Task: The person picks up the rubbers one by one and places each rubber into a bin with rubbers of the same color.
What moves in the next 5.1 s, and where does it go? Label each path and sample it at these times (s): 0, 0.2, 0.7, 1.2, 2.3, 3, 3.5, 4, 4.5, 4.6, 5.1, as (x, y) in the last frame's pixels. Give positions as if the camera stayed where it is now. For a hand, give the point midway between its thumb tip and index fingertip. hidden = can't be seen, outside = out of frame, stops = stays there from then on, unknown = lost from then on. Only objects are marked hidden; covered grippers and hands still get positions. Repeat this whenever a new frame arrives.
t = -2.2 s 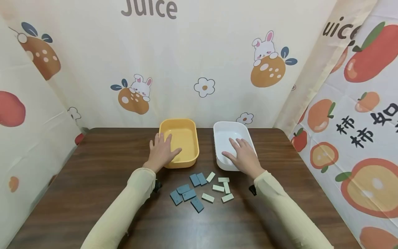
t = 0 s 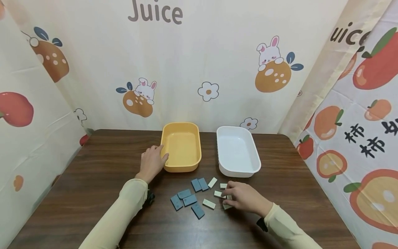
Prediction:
pale green eraser: (228, 206) (228, 204) (226, 204) (226, 204) (227, 201) (230, 183) (235, 167) (237, 160) (231, 158) (231, 158) (228, 163)
right hand: (223, 202) (223, 206) (224, 209) (224, 209) (224, 204) (228, 186) (232, 171) (233, 162) (229, 161) (229, 161) (227, 165)

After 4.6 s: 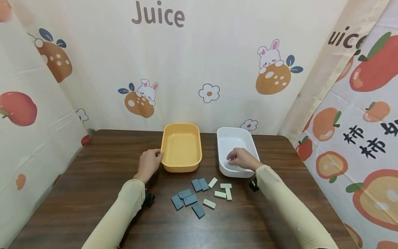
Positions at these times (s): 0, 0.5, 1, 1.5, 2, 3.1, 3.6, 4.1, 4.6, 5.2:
left hand: (162, 152) (161, 153) (161, 153) (161, 153) (161, 153) (160, 153) (159, 149) (165, 154) (172, 167) (179, 182)
right hand: (229, 163) (227, 167) (226, 166) (234, 157) (248, 153) (258, 162) stops

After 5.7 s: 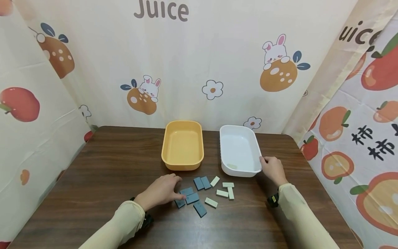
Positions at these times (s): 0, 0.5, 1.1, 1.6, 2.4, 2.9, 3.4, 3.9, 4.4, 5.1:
blue eraser: (180, 201) (179, 200) (179, 199) (177, 197) (177, 183) (174, 168) (174, 157) (177, 156) (180, 157) (180, 159)
left hand: (183, 191) (183, 199) (182, 201) (179, 200) (181, 186) (179, 170) (178, 158) (180, 158) (182, 159) (182, 161)

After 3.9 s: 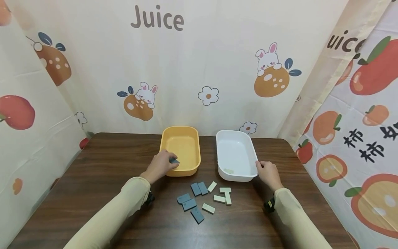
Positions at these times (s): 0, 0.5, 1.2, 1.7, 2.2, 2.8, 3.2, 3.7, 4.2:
left hand: (177, 163) (179, 164) (179, 166) (179, 158) (173, 157) (163, 156) (159, 158) stops

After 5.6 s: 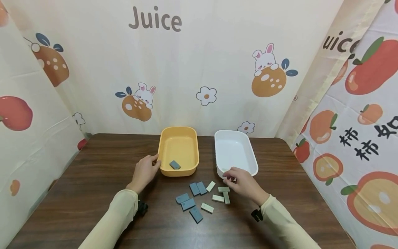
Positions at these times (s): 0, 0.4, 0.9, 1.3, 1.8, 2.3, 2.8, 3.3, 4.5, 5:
pale green eraser: (224, 190) (224, 190) (221, 190) (221, 189) (219, 189) (220, 184) (229, 170) (236, 166) (237, 171) (237, 173)
right hand: (224, 181) (220, 191) (220, 191) (218, 192) (216, 192) (216, 188) (227, 174) (233, 168) (237, 174) (233, 170)

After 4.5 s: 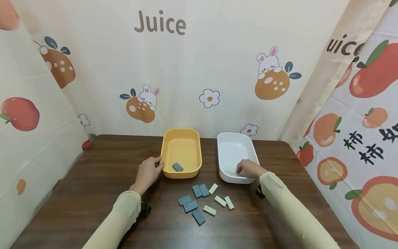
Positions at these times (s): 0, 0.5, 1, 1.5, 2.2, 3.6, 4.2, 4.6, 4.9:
left hand: (161, 160) (161, 160) (161, 160) (161, 160) (162, 161) (184, 177) (189, 194) (188, 199) (189, 203)
right hand: (239, 176) (236, 172) (245, 162) (258, 161) (259, 167) stops

